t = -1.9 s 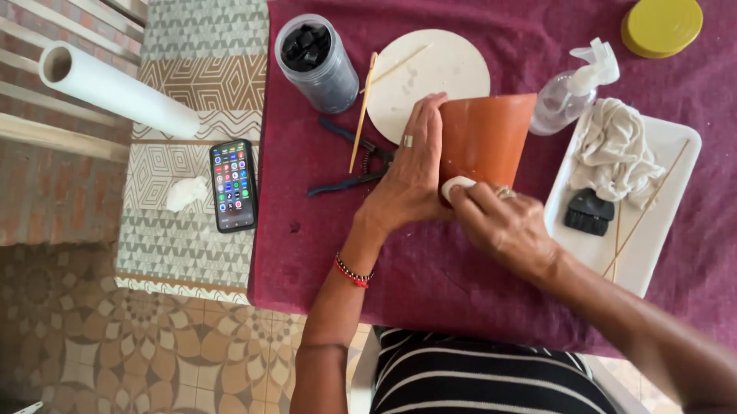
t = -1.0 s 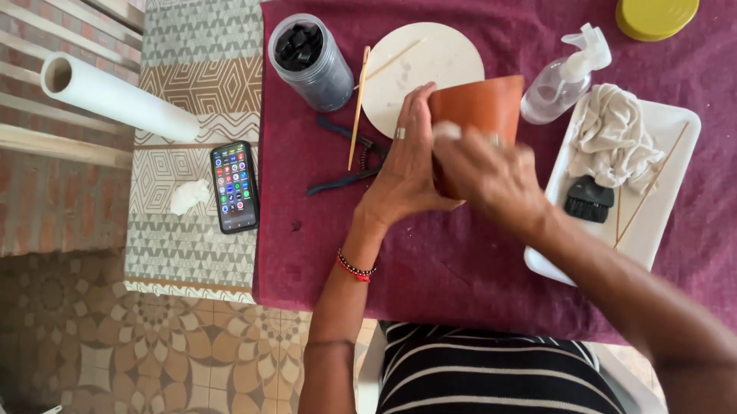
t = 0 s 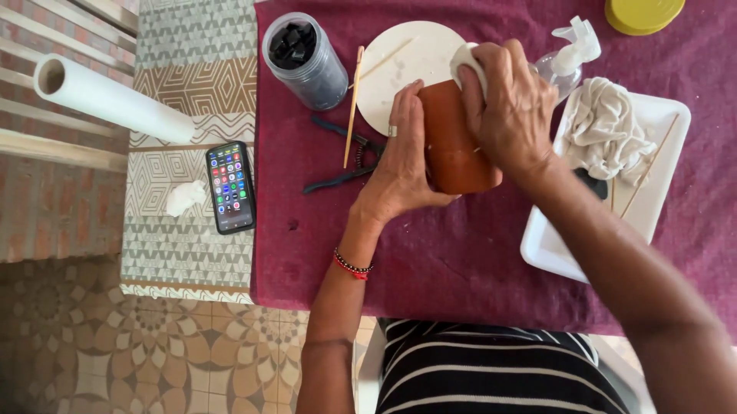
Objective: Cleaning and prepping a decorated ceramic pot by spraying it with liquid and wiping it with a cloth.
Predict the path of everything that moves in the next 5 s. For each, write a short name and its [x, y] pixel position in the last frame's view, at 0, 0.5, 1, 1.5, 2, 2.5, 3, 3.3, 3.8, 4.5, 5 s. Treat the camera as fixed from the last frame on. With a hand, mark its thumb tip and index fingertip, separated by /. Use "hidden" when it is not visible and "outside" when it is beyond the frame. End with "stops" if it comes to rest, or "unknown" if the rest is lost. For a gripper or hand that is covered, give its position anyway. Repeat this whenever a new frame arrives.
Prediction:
terracotta pot with daisy mosaic: [458, 136] [475, 145] [477, 132] [482, 128] [482, 128] [480, 130] [458, 145] [461, 129] [463, 125] [462, 120] [456, 122]
small white wiping cloth: [466, 63] [501, 113] [511, 102] [490, 121] [488, 110] [520, 146] [458, 100] [481, 138] [478, 155] [454, 165] [472, 147]
left hand: [470, 182]/[422, 97] [458, 192]/[465, 116] [441, 98]/[450, 66] [470, 95]/[476, 71] [466, 98]/[474, 74] [433, 79]/[453, 80] [436, 64]/[419, 106] [435, 59]/[423, 101] [424, 60]/[411, 101] [431, 132]/[441, 83] [467, 163]/[424, 76]
right hand: [473, 67]/[486, 56] [503, 125]/[508, 109] [516, 84]/[520, 72] [495, 133]/[483, 124] [502, 126]/[492, 115] [522, 151]/[517, 148] [456, 100]/[459, 90] [481, 142]/[482, 131] [479, 165]/[479, 159] [469, 177]/[448, 169] [476, 151]/[475, 142]

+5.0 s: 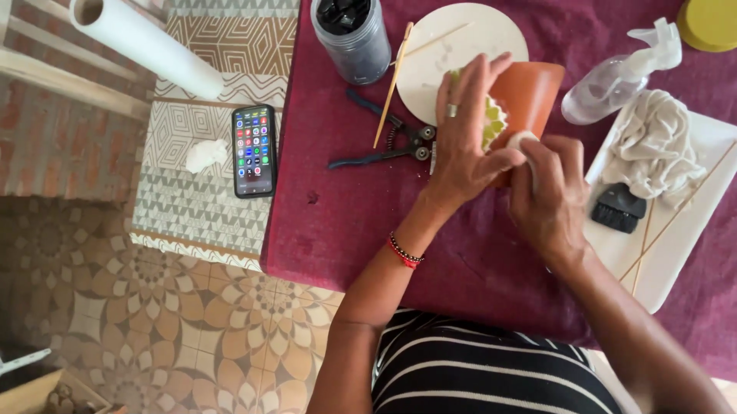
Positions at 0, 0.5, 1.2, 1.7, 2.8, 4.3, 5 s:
terracotta pot with daisy mosaic: [514, 115] [522, 114] [511, 91] [492, 116] [500, 125] [518, 115] [507, 121]
small white wiping cloth: [522, 145] [520, 153] [502, 131] [508, 136] [534, 105] [519, 159] [501, 211]
left hand: [519, 160]/[487, 61] [530, 174]/[502, 65] [528, 184]/[494, 88] [441, 111]/[421, 58] [487, 105]/[492, 63] [525, 203]/[488, 102] [502, 227]/[496, 207]
right hand: [524, 150]/[526, 140] [517, 170]/[519, 153] [527, 134]/[551, 87] [516, 159]/[501, 145] [552, 107]/[557, 81] [548, 166]/[532, 139] [630, 106]/[704, 75]

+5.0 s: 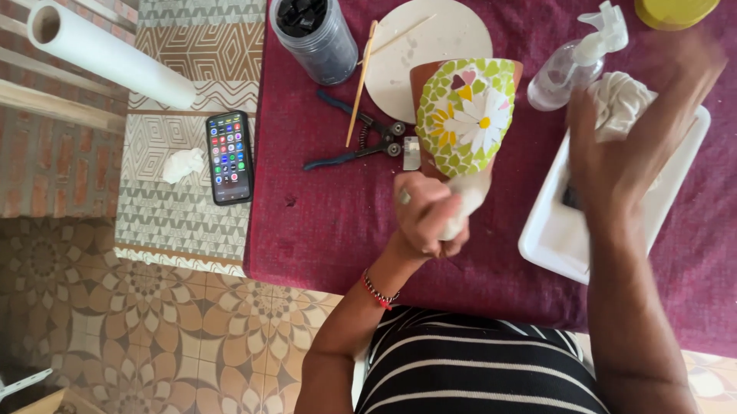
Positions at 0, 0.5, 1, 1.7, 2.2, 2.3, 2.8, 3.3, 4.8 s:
small white wiping cloth: [463, 202] [483, 198] [466, 205] stops
clear spray bottle: [572, 67] [567, 82] [518, 185] [505, 195] [496, 220] [490, 227] [525, 214] [533, 194] [437, 208]
left hand: [465, 218]/[458, 199] [492, 196]/[479, 180] [454, 145]/[427, 106] [465, 168]/[445, 134] [437, 180]/[421, 152] [433, 186]/[403, 161] [447, 208]/[425, 194] [447, 208]/[426, 195] [412, 220]/[379, 218]
right hand: [579, 91]/[639, 57] [561, 64]/[603, 15] [491, 155]/[499, 157] [493, 158]/[505, 161] [473, 192]/[489, 190] [469, 206]/[482, 196] [516, 183]/[516, 183] [531, 152]/[524, 157] [438, 210]/[448, 198]

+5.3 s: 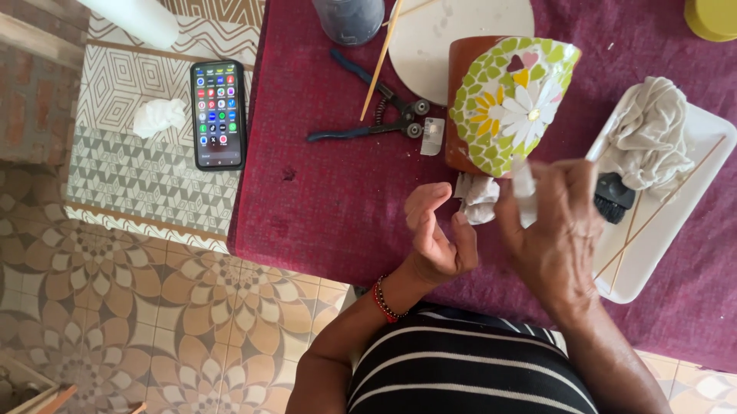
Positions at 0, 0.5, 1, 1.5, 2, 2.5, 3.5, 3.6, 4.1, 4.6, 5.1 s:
small white wiping cloth: [477, 197] [477, 197] [477, 197] [477, 197] [496, 188] [547, 131] [535, 169] [557, 143] [505, 180] [498, 180] [496, 172]
clear spray bottle: [525, 198] [553, 186] [629, 125] [604, 87] [612, 82] stops
left hand: [454, 216]/[428, 212] [458, 215]/[438, 211] [469, 210]/[464, 202] [473, 190]/[469, 162] [530, 149]/[553, 142] [550, 147]/[559, 94] [523, 26]/[470, 57] [526, 27]/[470, 56] [530, 28]/[518, 24] [513, 31]/[518, 10] [521, 33]/[523, 26]
right hand: [508, 187]/[525, 170] [539, 161]/[554, 131] [632, 89]/[658, 68] [604, 71]/[690, 25] [478, 215]/[478, 211] [607, 98]/[605, 114] [560, 139]/[581, 142] [593, 108]/[612, 113] [518, 191]/[501, 183] [501, 188]/[486, 165] [507, 190]/[488, 160]

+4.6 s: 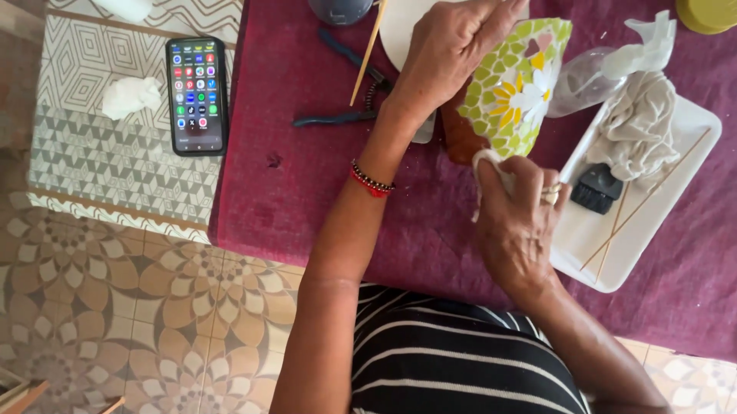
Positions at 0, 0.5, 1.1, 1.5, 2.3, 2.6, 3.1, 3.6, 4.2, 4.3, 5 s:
terracotta pot with daisy mosaic: [507, 90] [509, 85] [517, 73] [516, 78] [514, 87] [509, 88] [511, 91] [504, 86] [491, 91] [491, 86] [497, 81]
small white wiping cloth: [488, 167] [488, 159] [467, 116] [469, 120] [533, 179] [492, 176] [496, 179] [489, 162] [540, 68] [507, 124] [550, 90]
left hand: [509, 9]/outside [519, 10]/[520, 3] [532, 5]/outside unknown
right hand: [492, 175]/[477, 151] [498, 177]/[480, 146] [473, 132]/[463, 121] [489, 154]/[465, 120] [551, 165]/[558, 160] [494, 190]/[495, 185] [497, 185]/[492, 160] [500, 177]/[486, 165] [539, 113]/[525, 77] [515, 163]/[497, 134] [540, 105]/[536, 83]

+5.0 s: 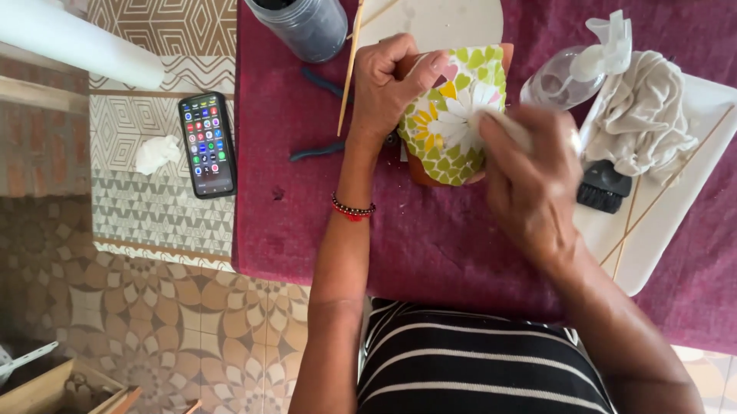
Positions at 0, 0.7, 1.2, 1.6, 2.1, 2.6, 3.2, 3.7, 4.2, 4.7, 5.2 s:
terracotta pot with daisy mosaic: [455, 113] [453, 101] [449, 104] [447, 109] [441, 116] [436, 112] [431, 111] [455, 111] [454, 90] [472, 100] [473, 99]
small white wiping cloth: [495, 124] [475, 125] [493, 162] [492, 119] [462, 168] [446, 149] [472, 119] [470, 117] [474, 139] [486, 118] [482, 123]
left hand: [444, 56]/[401, 86] [441, 51]/[397, 77] [430, 53]/[393, 78] [431, 56]/[393, 78] [436, 69]/[396, 84] [426, 55]/[391, 83] [401, 35]/[393, 74] [376, 51]/[384, 45] [431, 74]/[435, 39] [451, 73]/[452, 34] [465, 91]/[466, 50]
right hand: [494, 136]/[484, 116] [470, 134]/[462, 131] [507, 159]/[498, 133] [498, 138]/[491, 113] [465, 179]/[452, 163] [462, 154]/[444, 138] [479, 136]/[461, 106] [487, 135]/[470, 101] [489, 127]/[497, 104] [485, 143]/[487, 112] [497, 109]/[490, 116]

